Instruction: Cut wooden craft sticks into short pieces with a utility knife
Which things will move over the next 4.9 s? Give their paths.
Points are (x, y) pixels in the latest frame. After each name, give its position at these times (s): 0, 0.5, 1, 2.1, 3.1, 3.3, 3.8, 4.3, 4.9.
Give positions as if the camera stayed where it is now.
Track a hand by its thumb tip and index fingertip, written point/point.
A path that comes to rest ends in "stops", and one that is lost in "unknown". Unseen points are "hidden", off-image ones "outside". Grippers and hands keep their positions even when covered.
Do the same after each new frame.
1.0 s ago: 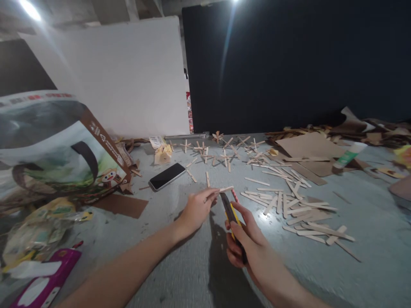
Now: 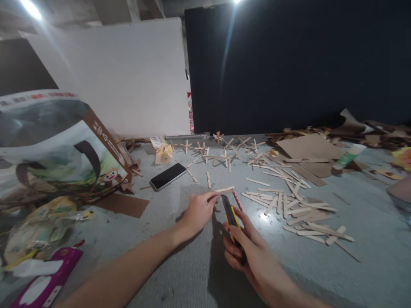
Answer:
yellow and black utility knife: (232, 223) (232, 227) (217, 250) (246, 194) (236, 208) stops
wooden craft stick: (217, 192) (214, 195) hidden (224, 213) stops
left hand: (218, 195)/(223, 196) (210, 197)/(219, 200) (204, 190)/(209, 193) (225, 221)/(227, 207) (228, 227)/(227, 206) stops
right hand: (226, 222)/(227, 210) (226, 226)/(226, 224) (216, 249)/(209, 237) (239, 197)/(244, 202) (236, 209)/(242, 208) stops

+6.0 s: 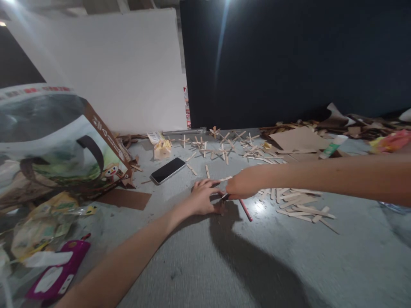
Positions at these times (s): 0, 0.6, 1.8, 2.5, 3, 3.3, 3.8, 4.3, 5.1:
yellow and black utility knife: (226, 196) (227, 197) (235, 181) (233, 182) (233, 180) (235, 178) (236, 174) (236, 175) (234, 177)
wooden craft stick: (222, 199) (222, 201) (214, 167) (215, 167) (213, 166) (213, 166) (212, 169) stops
left hand: (225, 216)/(225, 198) (216, 190)/(221, 178) (207, 164)/(212, 165) (219, 166)/(218, 166) (216, 162)/(215, 169) (216, 162)/(214, 169) (213, 163)/(209, 170) (216, 164)/(208, 168) (218, 168)/(211, 171)
right hand: (228, 199)/(232, 198) (231, 199)/(237, 202) (230, 175)/(231, 175) (227, 177)/(227, 178) (228, 177)/(224, 179) (232, 174)/(226, 177) (234, 170)/(231, 170) (230, 175)/(226, 174) (230, 179)/(222, 172)

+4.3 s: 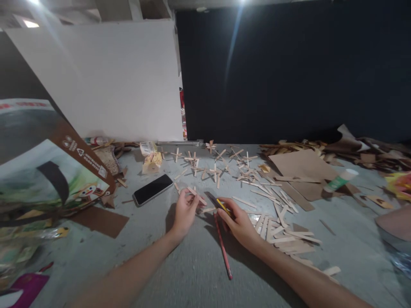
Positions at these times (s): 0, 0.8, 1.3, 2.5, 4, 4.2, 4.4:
left hand: (202, 194)/(195, 194) (204, 198)/(199, 197) (205, 198)/(200, 198) (205, 199)/(202, 200) (205, 200)/(202, 194) stops

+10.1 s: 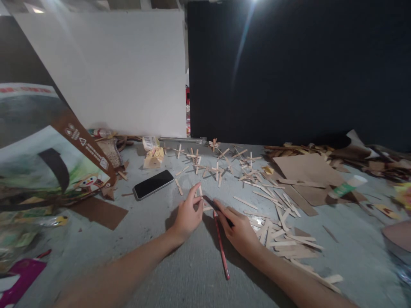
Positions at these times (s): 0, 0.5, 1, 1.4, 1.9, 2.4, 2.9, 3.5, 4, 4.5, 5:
yellow and black utility knife: (218, 210) (218, 210) (217, 210) (216, 209) (217, 209) (218, 207) (226, 199) (227, 206) (229, 202) (225, 203) (219, 206)
left hand: (203, 201)/(202, 184) (203, 201)/(201, 184) (204, 200)/(201, 185) (204, 200)/(200, 185) (204, 200)/(201, 184) (206, 198)/(202, 183) (206, 196)/(198, 181) (205, 195)/(203, 193) (217, 207)/(214, 204) (207, 193)/(203, 197) (207, 195)/(199, 191)
right hand: (220, 213)/(210, 200) (219, 215)/(209, 201) (217, 213)/(209, 200) (215, 212)/(207, 199) (216, 212)/(208, 199) (216, 207)/(209, 197) (223, 203)/(219, 187) (223, 208)/(219, 196) (220, 204)/(224, 213) (218, 207)/(219, 200) (219, 211)/(212, 194)

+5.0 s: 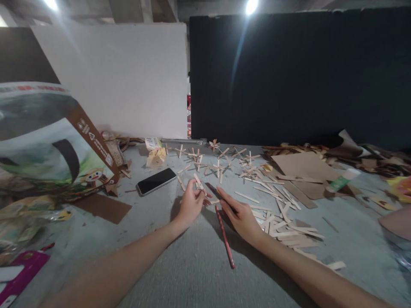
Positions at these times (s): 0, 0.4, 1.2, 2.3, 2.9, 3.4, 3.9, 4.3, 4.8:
left hand: (209, 189)/(201, 186) (211, 191)/(203, 186) (208, 195)/(208, 186) (206, 196)/(209, 185) (206, 197)/(209, 186) (208, 199)/(210, 187) stops

